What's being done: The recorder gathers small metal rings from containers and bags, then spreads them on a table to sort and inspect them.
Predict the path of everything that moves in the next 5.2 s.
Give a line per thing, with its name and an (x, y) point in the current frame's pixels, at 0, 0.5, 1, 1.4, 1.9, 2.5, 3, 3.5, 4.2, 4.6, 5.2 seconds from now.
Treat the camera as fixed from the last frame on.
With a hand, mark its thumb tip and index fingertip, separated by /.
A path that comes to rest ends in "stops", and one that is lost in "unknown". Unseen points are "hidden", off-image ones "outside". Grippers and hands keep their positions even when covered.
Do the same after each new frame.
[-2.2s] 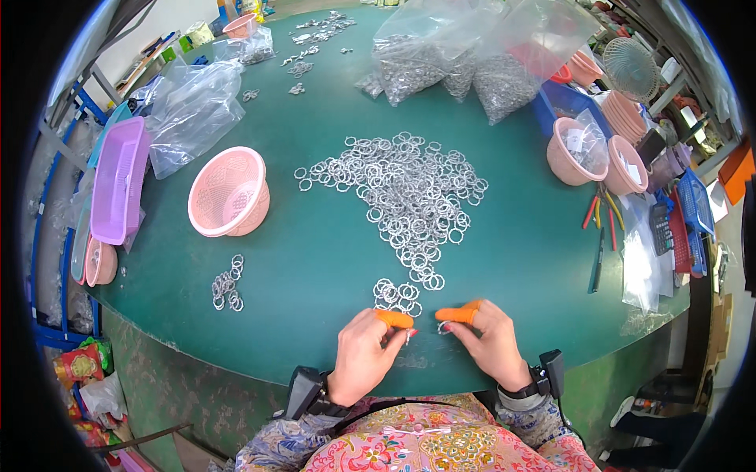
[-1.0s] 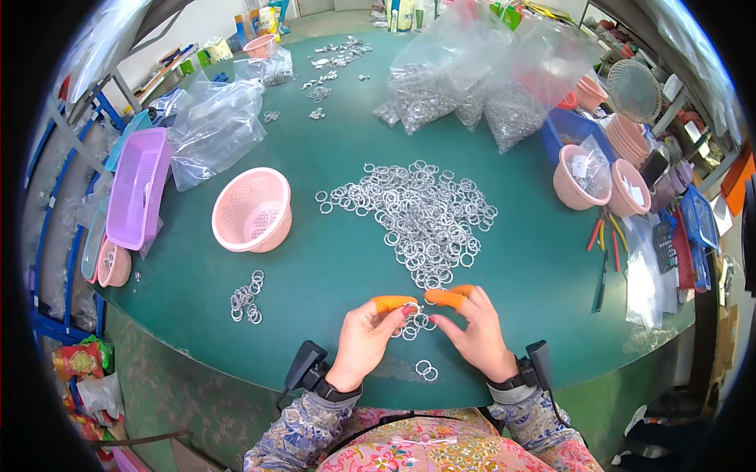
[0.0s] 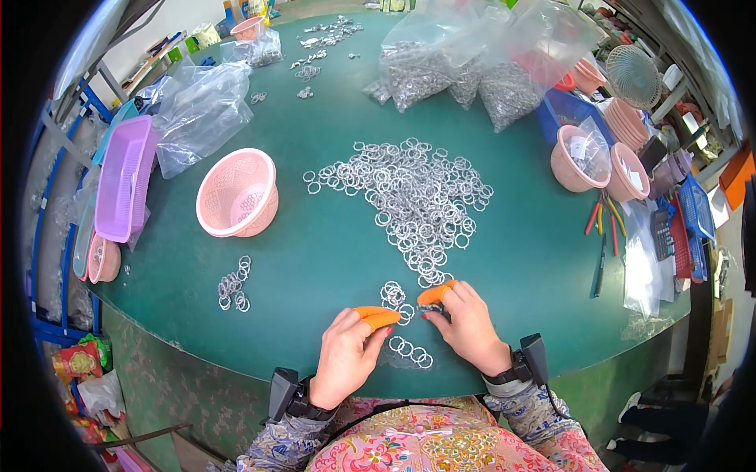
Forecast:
left hand: (385, 331)/(392, 317) (380, 332)/(386, 318) (380, 326)/(383, 306) (377, 324)/(378, 303) (384, 314)/(376, 290) (383, 312)/(377, 291) (380, 310)/(373, 292) (373, 306)/(366, 287) (374, 316)/(371, 299) (374, 315)/(371, 307) (369, 317)/(373, 306)
right hand: (428, 315)/(427, 298) (434, 334)/(429, 317) (409, 323)/(413, 300) (423, 346)/(423, 324) (402, 304)/(396, 279) (432, 332)/(418, 321) (408, 291)/(392, 277) (417, 324)/(414, 308) (413, 303)/(406, 289) (421, 325)/(426, 313) (452, 294)/(458, 278)

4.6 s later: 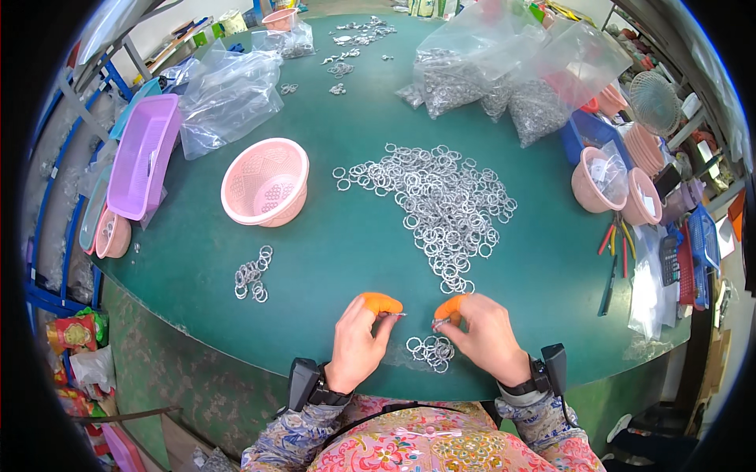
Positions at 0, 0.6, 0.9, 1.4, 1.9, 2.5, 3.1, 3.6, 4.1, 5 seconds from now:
left hand: (395, 316)/(394, 308) (390, 317)/(396, 307) (387, 328)/(397, 317) (416, 392)/(419, 332) (462, 397)/(472, 350) (435, 298)/(436, 278) (429, 290)/(432, 272) (421, 283)/(425, 275) stops
right hand: (440, 329)/(446, 317) (471, 301)/(478, 286) (483, 301)/(488, 291) (475, 312)/(470, 291) (464, 295)/(457, 277) (453, 293)/(454, 279) (465, 318)/(458, 302) (459, 294)/(464, 276) (481, 294)/(479, 280) (464, 325)/(460, 310)

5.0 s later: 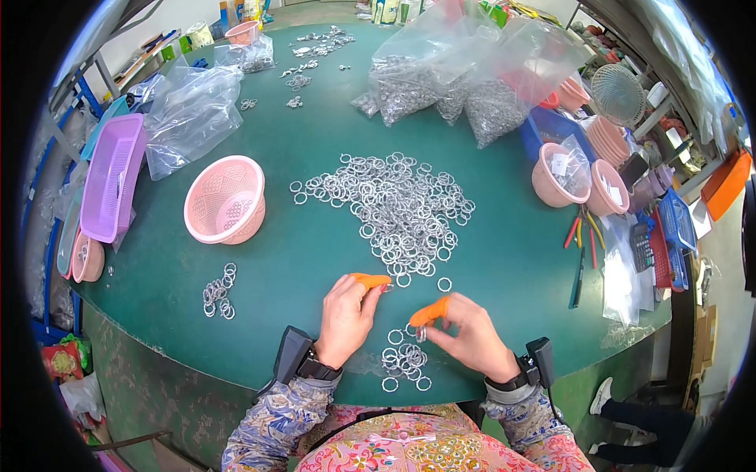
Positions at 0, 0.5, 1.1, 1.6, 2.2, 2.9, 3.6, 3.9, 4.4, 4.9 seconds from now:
left hand: (379, 289)/(381, 281) (380, 289)/(387, 284) (387, 323)/(393, 309) (389, 305)/(395, 291) (382, 289)/(383, 279) (374, 308)/(381, 290) (378, 288)/(384, 271) (375, 287)/(381, 270) stops
right hand: (427, 330)/(421, 315) (446, 293)/(449, 283) (438, 315)/(427, 302) (455, 296)/(450, 283) (440, 278)/(441, 263) (447, 320)/(441, 302) (459, 297)/(459, 283) (448, 317)/(447, 298) (455, 294)/(456, 278) (463, 290)/(465, 271)

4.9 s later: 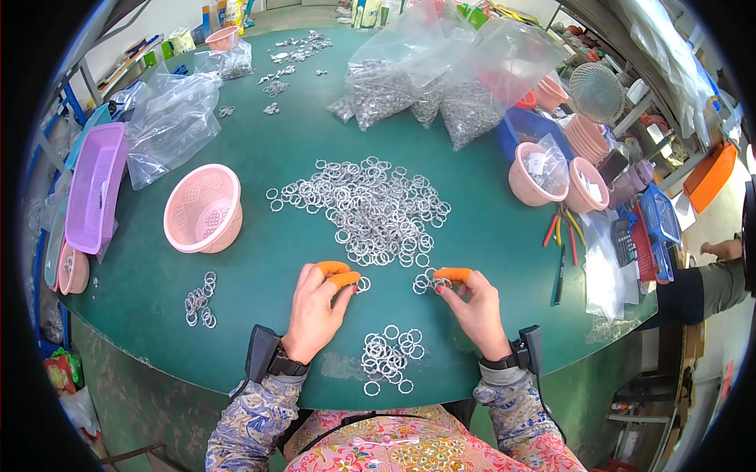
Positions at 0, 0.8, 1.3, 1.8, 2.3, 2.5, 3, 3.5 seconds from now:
right hand: (441, 292)/(443, 272) (448, 300)/(451, 279) (440, 314)/(431, 301) (456, 289)/(448, 273) (440, 307)/(425, 288) (432, 297)/(431, 277) (408, 317)/(401, 305) (377, 287)/(375, 277)

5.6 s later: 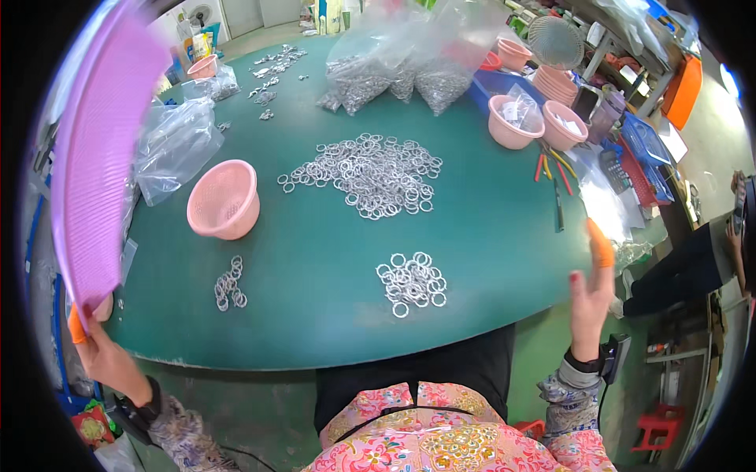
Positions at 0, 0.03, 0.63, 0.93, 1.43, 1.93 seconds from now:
purple rectangular plastic basket: (100, 159) (126, 155) (545, 390) (539, 398) (412, 391) (390, 379)
left hand: (88, 317)/(82, 303) (98, 322)/(91, 306) (484, 442)/(504, 427) (481, 432)/(498, 423) (375, 422)/(389, 404) (375, 423)/(377, 404)
right hand: (566, 274)/(590, 232) (589, 274)/(611, 235) (625, 377)/(619, 350) (603, 390)/(605, 376) (523, 323)/(515, 307) (427, 317)/(414, 271)

